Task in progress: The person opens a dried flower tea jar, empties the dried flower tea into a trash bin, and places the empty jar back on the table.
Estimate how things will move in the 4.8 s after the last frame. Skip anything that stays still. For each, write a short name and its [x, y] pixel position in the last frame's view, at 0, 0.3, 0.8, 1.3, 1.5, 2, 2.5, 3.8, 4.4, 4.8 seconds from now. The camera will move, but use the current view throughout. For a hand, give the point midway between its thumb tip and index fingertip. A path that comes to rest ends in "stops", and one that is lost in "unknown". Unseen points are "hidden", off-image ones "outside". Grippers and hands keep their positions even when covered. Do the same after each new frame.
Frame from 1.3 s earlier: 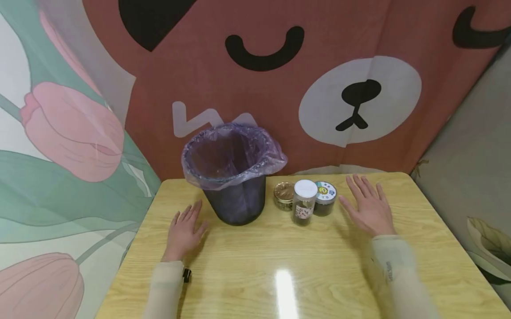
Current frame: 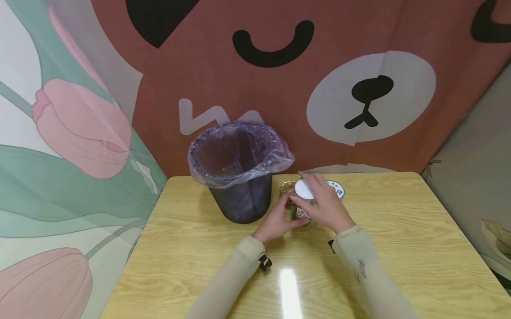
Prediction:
clear plastic tea jar with floral label: [302, 206] [294, 212] [291, 217] stops
round white jar lid: [305, 189] [297, 196] [292, 200] [295, 201] [294, 202] [293, 202] [295, 206] [294, 204] stops
left hand: [306, 208] [304, 209] [304, 222] [305, 222] [305, 222] [303, 224] [303, 231] [301, 228] [300, 224] [300, 223]
right hand: [297, 186] [288, 194] [283, 199] [285, 199] [285, 201] [283, 203] [283, 207] [289, 205] [304, 201] [297, 203]

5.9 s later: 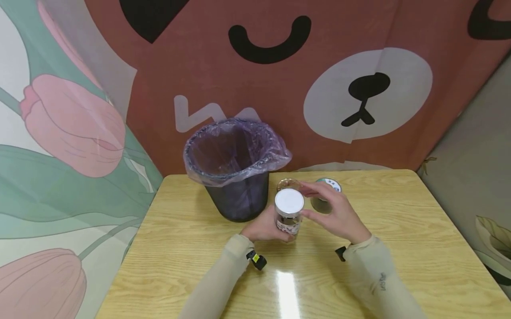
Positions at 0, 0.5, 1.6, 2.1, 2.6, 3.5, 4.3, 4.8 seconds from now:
right hand: [303, 199] [284, 204] [300, 200] [290, 204] [304, 198] [290, 203] [302, 199] [289, 205]

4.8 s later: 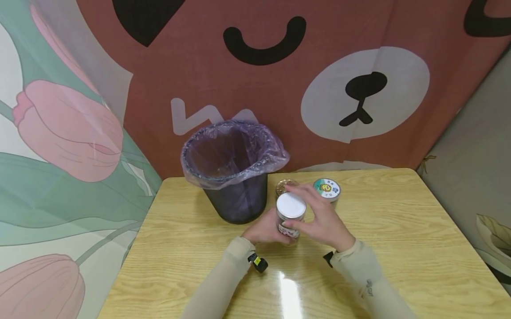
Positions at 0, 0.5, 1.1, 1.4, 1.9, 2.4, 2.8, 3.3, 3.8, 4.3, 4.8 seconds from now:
round white jar lid: [291, 206] [293, 206] [291, 205] [291, 205] [291, 204] [290, 202] [291, 202] [307, 193] [323, 194] [327, 198] [322, 217]
right hand: [287, 207] [293, 206] [303, 199] [287, 206] [300, 203] [295, 203] [288, 206] [304, 193] [319, 192] [326, 198] [319, 216]

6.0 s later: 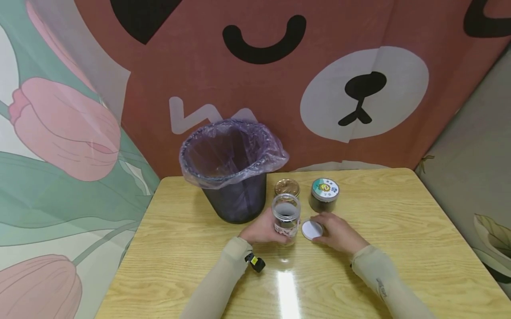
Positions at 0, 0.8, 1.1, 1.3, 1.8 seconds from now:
clear plastic tea jar with floral label: [286, 218] [279, 209] [249, 184] [229, 162] [197, 130]
left hand: [297, 228] [293, 217] [266, 193] [243, 166] [205, 132]
right hand: [315, 231] [307, 203] [294, 168] [274, 160] [245, 165]

